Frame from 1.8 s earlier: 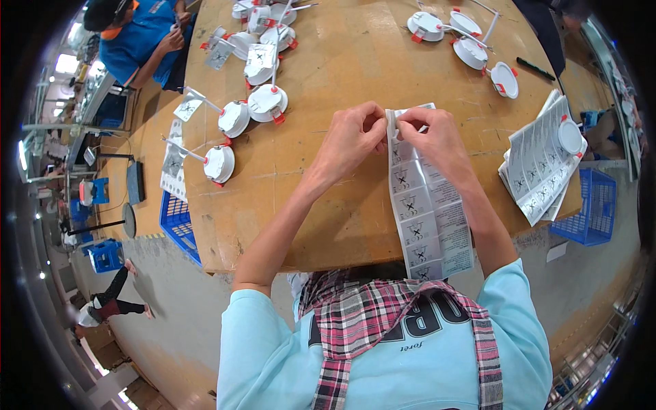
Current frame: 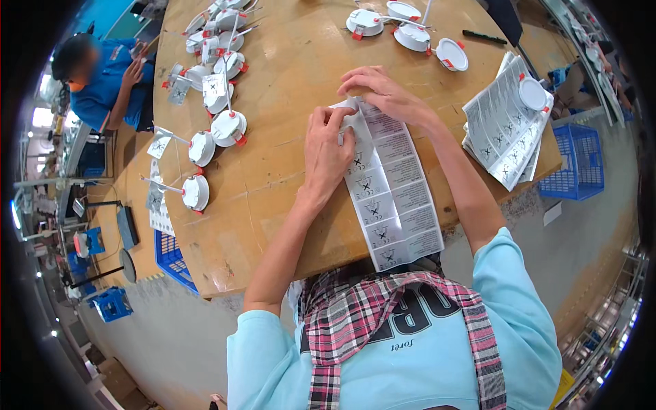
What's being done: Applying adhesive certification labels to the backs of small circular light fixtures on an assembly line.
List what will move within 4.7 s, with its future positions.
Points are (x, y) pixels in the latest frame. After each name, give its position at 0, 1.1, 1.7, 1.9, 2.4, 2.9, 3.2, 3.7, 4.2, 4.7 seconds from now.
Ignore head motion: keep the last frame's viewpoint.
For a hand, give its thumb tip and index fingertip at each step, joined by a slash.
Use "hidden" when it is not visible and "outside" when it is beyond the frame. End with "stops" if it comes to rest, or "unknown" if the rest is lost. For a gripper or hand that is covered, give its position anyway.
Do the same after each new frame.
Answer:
sheet of silver labels: (391, 189) (407, 175) stops
silver certification label: (351, 106) (452, 38) (435, 29) (425, 42) (377, 59) (340, 143) (329, 198) (306, 175) (300, 178) (291, 145)
round white light fixture with cable: (365, 23) (365, 23) (322, 72) (303, 131) (305, 170) (309, 179) (315, 197) stops
left hand: (350, 130)/(352, 114) (377, 84)/(373, 70) (336, 80)/(319, 58) (314, 134)/(281, 122) (327, 181)/(274, 170) (329, 196)/(282, 160) (319, 197)/(319, 184) (280, 185)/(288, 178) (250, 179)/(277, 162) (274, 145)/(276, 146)
right hand: (366, 98)/(344, 91) (473, 34)/(476, 21) (456, 40)/(463, 18) (435, 40)/(433, 20) (384, 47)/(369, 26) (349, 138)/(311, 101) (339, 187)/(297, 153) (329, 168)/(333, 161) (318, 167)/(321, 162) (306, 135)/(312, 134)

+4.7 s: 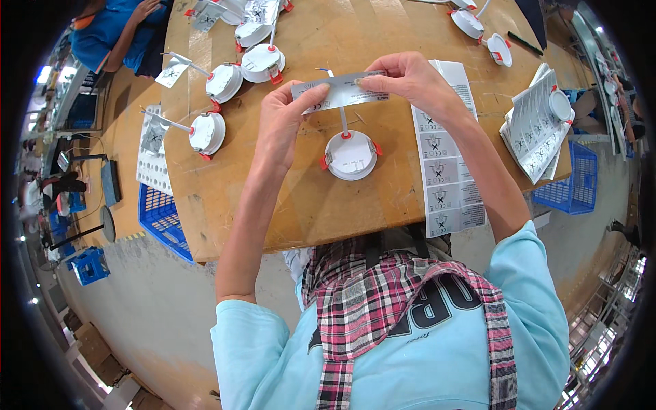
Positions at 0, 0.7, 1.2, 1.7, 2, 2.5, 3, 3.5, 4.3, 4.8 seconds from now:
silver certification label: (340, 91) (341, 93) (341, 94) (343, 91) (344, 91) (354, 72) (354, 84) (374, 77) (343, 110) (348, 99)
round white light fixture with cable: (351, 156) (351, 156) (351, 156) (351, 156) (356, 149) (352, 134) (340, 139) (357, 137) (363, 147) (364, 147)
left hand: (322, 87)/(321, 90) (321, 89)/(321, 90) (323, 88)/(322, 92) (329, 85)/(332, 83) (334, 86)/(338, 84) (364, 140)/(350, 113) (348, 142)/(338, 120) (367, 145)/(353, 120) (356, 90)/(377, 77) (345, 78)/(351, 77)
right hand: (363, 84)/(363, 85) (360, 86)/(360, 87) (363, 87)/(363, 87) (353, 64)/(355, 65) (346, 80)/(352, 84) (358, 65)/(369, 72) (349, 86)/(353, 81) (362, 86)/(371, 82) (363, 109)/(360, 95) (368, 97)/(366, 86)

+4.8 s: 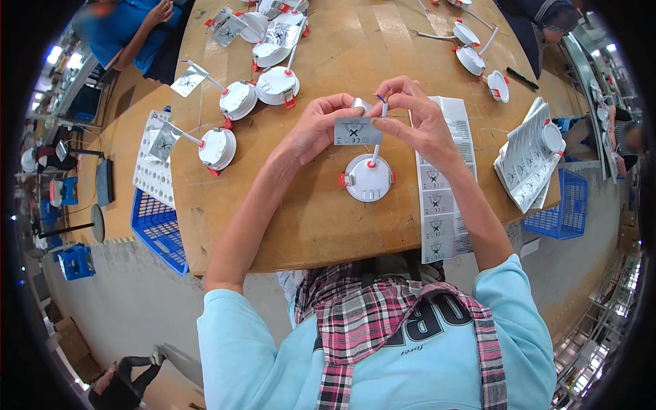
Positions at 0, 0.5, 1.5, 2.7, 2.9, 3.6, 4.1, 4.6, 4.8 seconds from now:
silver certification label: (357, 130) (364, 118) (367, 113) (376, 110) (376, 108) (370, 110) (366, 111) (366, 112) (368, 125)
left hand: (355, 110)/(360, 109) (348, 110)/(353, 109) (344, 105)/(354, 105) (361, 92)/(369, 109) (347, 92)/(365, 110) (343, 133)/(346, 116) (348, 129)/(353, 119) (365, 146)/(367, 125) (378, 157)/(378, 137)
right hand: (377, 130)/(375, 120) (383, 113)/(377, 104) (386, 105)/(382, 97) (398, 94)/(391, 91) (396, 93)/(389, 92) (394, 99)/(384, 94) (391, 96)/(381, 93) (398, 90)/(389, 90) (394, 97)/(388, 99)

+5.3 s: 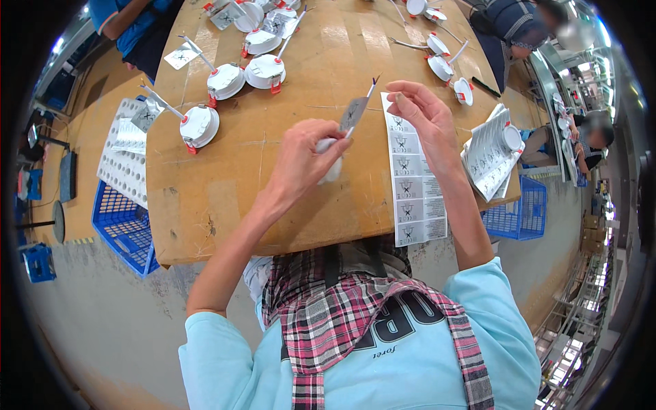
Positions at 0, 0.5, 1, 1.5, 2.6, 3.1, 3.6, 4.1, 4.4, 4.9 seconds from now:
silver certification label: (354, 113) (354, 133) (342, 124) (308, 112) (315, 112) (322, 109) (310, 120) (316, 118) (314, 124) (313, 123)
round white light fixture with cable: (328, 161) (323, 169) (319, 177) (314, 184) (326, 189) (302, 174) (296, 175) (294, 180) stops
left hand: (351, 148)/(347, 142) (320, 140)/(320, 136) (315, 143)/(311, 143) (319, 148)/(312, 149) (323, 151)/(313, 146) (312, 127)/(302, 116) (295, 121)/(293, 117) (307, 126)/(305, 122) (305, 125)/(305, 121) (302, 114)/(307, 118)
right hand: (399, 100)/(389, 93) (397, 144)/(384, 142) (377, 157)/(373, 152) (338, 163)/(350, 146) (329, 131)/(331, 123) (326, 128)/(328, 123) (326, 131)/(329, 125) (311, 126)/(326, 124) (319, 127)/(326, 127) (315, 131)/(324, 134)

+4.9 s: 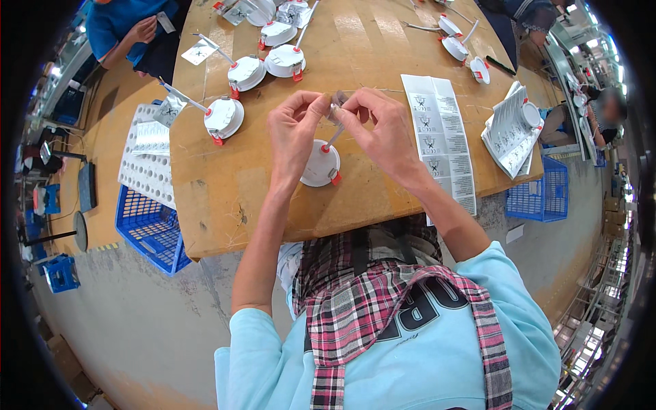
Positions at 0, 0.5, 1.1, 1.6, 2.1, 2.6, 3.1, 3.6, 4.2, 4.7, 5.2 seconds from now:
silver certification label: (337, 106) (328, 104) (323, 108) (314, 99) (322, 98) (324, 100) (326, 100) (325, 96) (328, 95) (341, 91) (350, 96)
round white light fixture with cable: (320, 163) (321, 161) (322, 157) (324, 154) (325, 155) (326, 157) (325, 157) (320, 155) (321, 154) (324, 153) (328, 152)
left hand: (326, 98)/(330, 102) (305, 91)/(316, 96) (287, 91)/(299, 93) (291, 92)/(300, 89) (294, 94)/(306, 91) (298, 95)/(310, 91) (298, 97)/(309, 94) (299, 94)/(311, 94) (302, 90)/(311, 97) (334, 100)/(329, 103) (344, 111)/(337, 108)
right hand: (341, 114)/(350, 116) (346, 122)/(353, 126) (347, 139)/(350, 143) (360, 71)/(351, 64) (336, 88)/(334, 83) (338, 91)/(344, 89) (339, 93)/(347, 90) (339, 91)/(347, 88) (340, 85)/(345, 84) (334, 98)/(348, 106) (352, 105)/(350, 113)

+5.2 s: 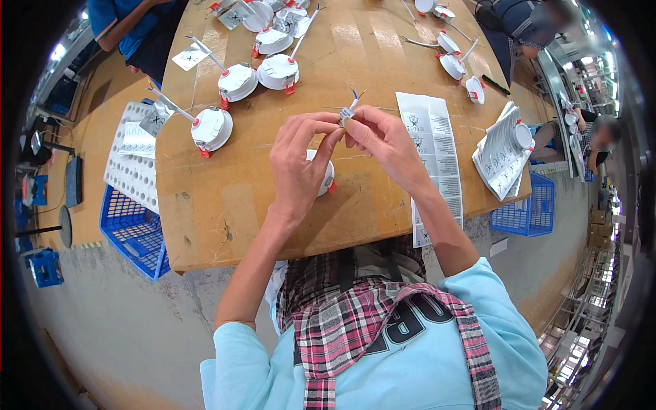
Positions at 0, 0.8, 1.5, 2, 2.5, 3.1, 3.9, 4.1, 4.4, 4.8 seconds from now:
silver certification label: (345, 115) (345, 122) (337, 126) (341, 125) (344, 124) (339, 118) stops
left hand: (337, 130)/(331, 127) (332, 123)/(330, 126) (296, 105)/(304, 110) (314, 107)/(318, 113) (315, 107)/(320, 112) (315, 109)/(321, 110) stops
right hand: (347, 125)/(344, 132) (340, 136)/(340, 133) (359, 156)/(364, 157) (380, 182)/(372, 165) (364, 122)/(358, 104) (355, 112)/(360, 111) (351, 104)/(341, 105) (344, 104)/(338, 105) stops

